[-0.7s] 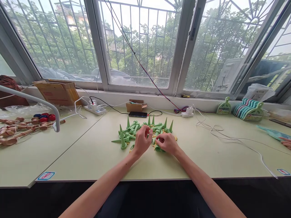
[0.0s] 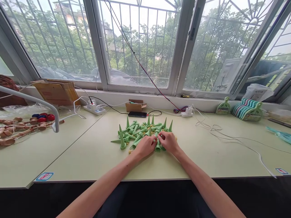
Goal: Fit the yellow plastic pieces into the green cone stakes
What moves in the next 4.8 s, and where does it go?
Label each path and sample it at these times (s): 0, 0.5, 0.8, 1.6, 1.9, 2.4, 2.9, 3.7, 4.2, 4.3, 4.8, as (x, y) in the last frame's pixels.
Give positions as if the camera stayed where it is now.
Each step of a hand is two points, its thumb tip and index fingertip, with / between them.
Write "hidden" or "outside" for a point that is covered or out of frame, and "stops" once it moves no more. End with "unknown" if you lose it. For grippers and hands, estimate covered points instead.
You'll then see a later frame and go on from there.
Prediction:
small yellow plastic piece: (157, 137) (157, 137) (157, 136) (157, 134) (157, 134) (156, 133) (157, 133) (160, 130) stops
left hand: (155, 141)/(156, 145) (155, 142)/(157, 145) (155, 141)/(156, 145) (155, 135)/(157, 137) (156, 135)/(157, 137) (155, 137)/(158, 136) (155, 138)/(159, 133) (154, 134)/(155, 131) (153, 133)/(150, 125) (153, 134)/(151, 126) (153, 136)/(153, 135)
right hand: (159, 136)/(158, 139) (158, 136)/(159, 140) (158, 136)/(159, 140) (158, 134)/(159, 140) (158, 134)/(158, 140) (157, 134)/(156, 138) (157, 135)/(157, 137) (161, 131)/(160, 134) (162, 130)/(161, 133) stops

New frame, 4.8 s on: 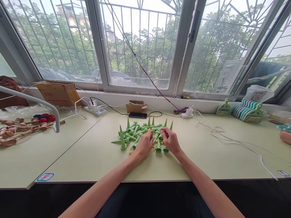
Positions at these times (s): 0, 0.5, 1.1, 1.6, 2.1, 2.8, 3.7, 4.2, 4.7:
small yellow plastic piece: (161, 131) (161, 131) (159, 133) (158, 133) (156, 135) stops
right hand: (162, 131)/(160, 132) (161, 131)/(160, 133) (160, 133)/(159, 135) (159, 134)/(158, 137) (157, 136)/(157, 138) (157, 136)/(157, 137) (157, 136)/(158, 140) (157, 137)/(156, 137) (157, 136)/(157, 137)

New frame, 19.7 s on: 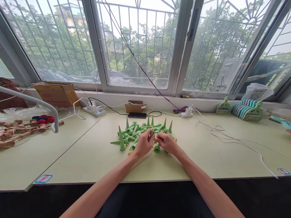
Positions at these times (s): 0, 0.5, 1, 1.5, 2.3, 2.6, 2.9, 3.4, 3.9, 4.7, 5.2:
right hand: (156, 139)/(160, 143) (155, 140)/(156, 140) (156, 140)/(159, 141) (156, 140)/(159, 142) (157, 136)/(157, 139) (157, 135)/(158, 137) (157, 134)/(158, 137) (159, 133)/(158, 137) (159, 132)/(160, 138) (158, 134)/(162, 140) (158, 133)/(164, 140)

